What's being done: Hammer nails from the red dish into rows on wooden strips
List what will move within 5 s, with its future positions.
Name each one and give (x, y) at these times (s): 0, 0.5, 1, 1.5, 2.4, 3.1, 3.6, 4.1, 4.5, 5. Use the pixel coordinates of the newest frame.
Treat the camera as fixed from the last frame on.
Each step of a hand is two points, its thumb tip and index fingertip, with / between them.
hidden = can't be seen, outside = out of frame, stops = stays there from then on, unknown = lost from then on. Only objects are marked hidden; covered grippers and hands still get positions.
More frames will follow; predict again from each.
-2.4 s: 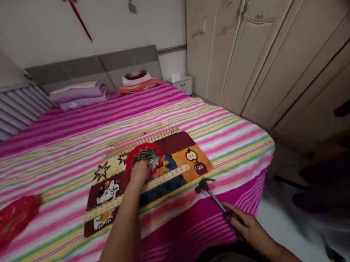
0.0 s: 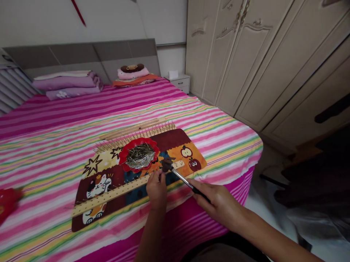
claw hammer with black grip: (185, 181) (210, 198) (210, 197) (210, 197) (209, 197) (209, 197) (209, 197) (210, 197) (209, 198) (177, 180)
small steel nail: hidden hidden hidden (141, 161) (155, 168) (157, 178) (156, 173) stops
left hand: (162, 173)/(164, 172) (145, 165)/(146, 163) (143, 164)/(144, 167) (142, 161)/(142, 163) (155, 170)/(155, 166) (160, 182)/(156, 176) (156, 175)/(154, 172) (157, 173)/(155, 173) (158, 173)/(159, 173) (159, 174)/(161, 175)
right hand: (197, 195)/(186, 178) (217, 209)/(210, 198) (216, 207)/(209, 196) (216, 208)/(209, 196) (217, 208)/(210, 196) (216, 208)/(210, 197) (216, 208)/(210, 197) (217, 208)/(210, 197) (217, 211)/(210, 197) (189, 194)/(178, 179)

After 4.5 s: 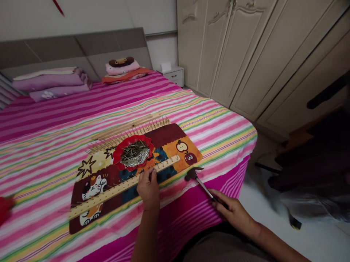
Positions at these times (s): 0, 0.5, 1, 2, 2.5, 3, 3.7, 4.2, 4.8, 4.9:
claw hammer with black grip: (206, 190) (171, 176) (201, 189) (203, 190) (203, 190) (203, 190) (204, 191) (196, 190) (180, 185) (190, 187)
small steel nail: hidden hidden hidden (132, 156) (145, 174) (145, 173) (146, 172) (148, 172) stops
left hand: (154, 170)/(155, 170) (154, 170)/(157, 171) (151, 170)/(152, 170) (135, 157)/(132, 155) (147, 177)/(144, 173) unknown
right hand: (213, 201)/(206, 189) (184, 188)/(172, 175) (210, 202)/(201, 189) (210, 201)/(204, 189) (210, 201)/(204, 189) (210, 201)/(204, 189) (210, 201)/(205, 189) (206, 206)/(196, 190) (192, 199)/(180, 182) (201, 202)/(190, 186)

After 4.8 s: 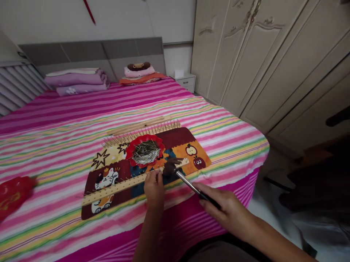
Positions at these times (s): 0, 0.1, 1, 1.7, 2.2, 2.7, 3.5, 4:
claw hammer with black grip: (190, 186) (199, 190) (210, 197) (210, 197) (210, 197) (202, 194) (201, 192) (208, 196)
small steel nail: hidden hidden (144, 158) (151, 171) (153, 171) (153, 172) (154, 172) hidden
left hand: (159, 173)/(161, 173) (160, 173)/(161, 172) (144, 158)/(144, 159) (151, 172)/(149, 169) (153, 172)/(153, 170) stops
right hand: (202, 202)/(190, 183) (210, 206)/(199, 188) (217, 208)/(210, 196) (217, 208)/(210, 197) (217, 209)/(211, 197) (212, 210)/(203, 193) (210, 207)/(200, 192) (215, 208)/(208, 195)

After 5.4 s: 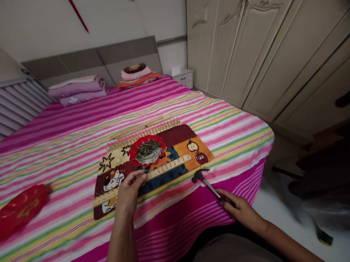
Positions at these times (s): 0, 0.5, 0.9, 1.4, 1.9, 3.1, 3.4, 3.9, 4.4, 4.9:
claw hammer with black grip: (213, 190) (213, 190) (213, 191) (213, 190) (213, 191) (203, 190) (212, 190) stops
small steel nail: hidden hidden hidden hidden hidden hidden hidden hidden (144, 166) (144, 180)
left hand: (146, 175)/(143, 171) (152, 175)/(150, 174) (153, 173)/(152, 172) (152, 173)/(152, 172) (153, 174)/(153, 172) (153, 176)/(153, 173) (144, 163)/(146, 161) (144, 160)/(145, 161) (146, 167)/(145, 167) (144, 180)/(142, 180)
right hand: (221, 202)/(213, 190) (221, 202)/(213, 190) (221, 202)/(213, 190) (221, 202)/(213, 190) (220, 203)/(213, 191) (213, 203)/(202, 189) (219, 202)/(211, 191) stops

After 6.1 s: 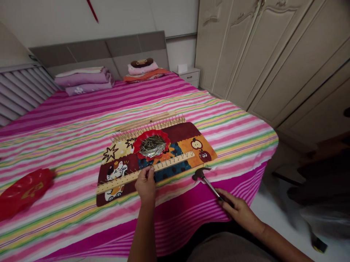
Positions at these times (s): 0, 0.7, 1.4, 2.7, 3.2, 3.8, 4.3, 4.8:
claw hammer with black grip: (213, 189) (170, 174) (212, 190) (211, 190) (211, 189) (164, 176) (202, 189) (212, 189)
left hand: (152, 168)/(152, 168) (153, 170)/(155, 169) (147, 157)/(147, 156) (148, 169)/(146, 170) (149, 170)/(149, 171) (149, 172)/(151, 172) (149, 172)/(149, 172) (151, 156)/(152, 156)
right hand: (219, 201)/(212, 189) (181, 186)/(170, 172) (219, 202)/(212, 191) (218, 201)/(212, 189) (218, 201)/(212, 190) (178, 189)/(166, 175) (212, 201)/(201, 187) (218, 199)/(212, 188)

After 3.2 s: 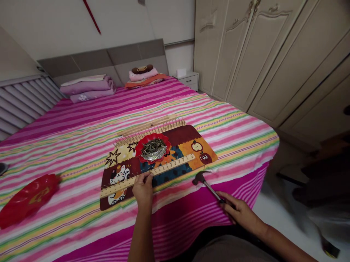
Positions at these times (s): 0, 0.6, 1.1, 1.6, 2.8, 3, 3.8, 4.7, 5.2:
claw hammer with black grip: (213, 191) (165, 179) (203, 190) (213, 191) (212, 191) (212, 191) (212, 191) (164, 180) (190, 191)
small steel nail: hidden hidden hidden hidden (143, 156) (142, 160) (145, 175) (146, 175) hidden
left hand: (150, 173)/(151, 174) (151, 175)/(153, 175) (151, 175)/(151, 175) (153, 159)/(154, 159) (147, 156)/(144, 156) (144, 164)/(142, 162) (146, 173)/(144, 174) (147, 177)/(148, 176) (133, 184)/(132, 181)
right hand: (220, 203)/(214, 192) (179, 191)/(167, 177) (213, 203)/(202, 189) (220, 201)/(213, 190) (220, 202)/(214, 190) (220, 202)/(214, 191) (219, 203)/(214, 191) (175, 192)/(164, 178) (201, 205)/(190, 190)

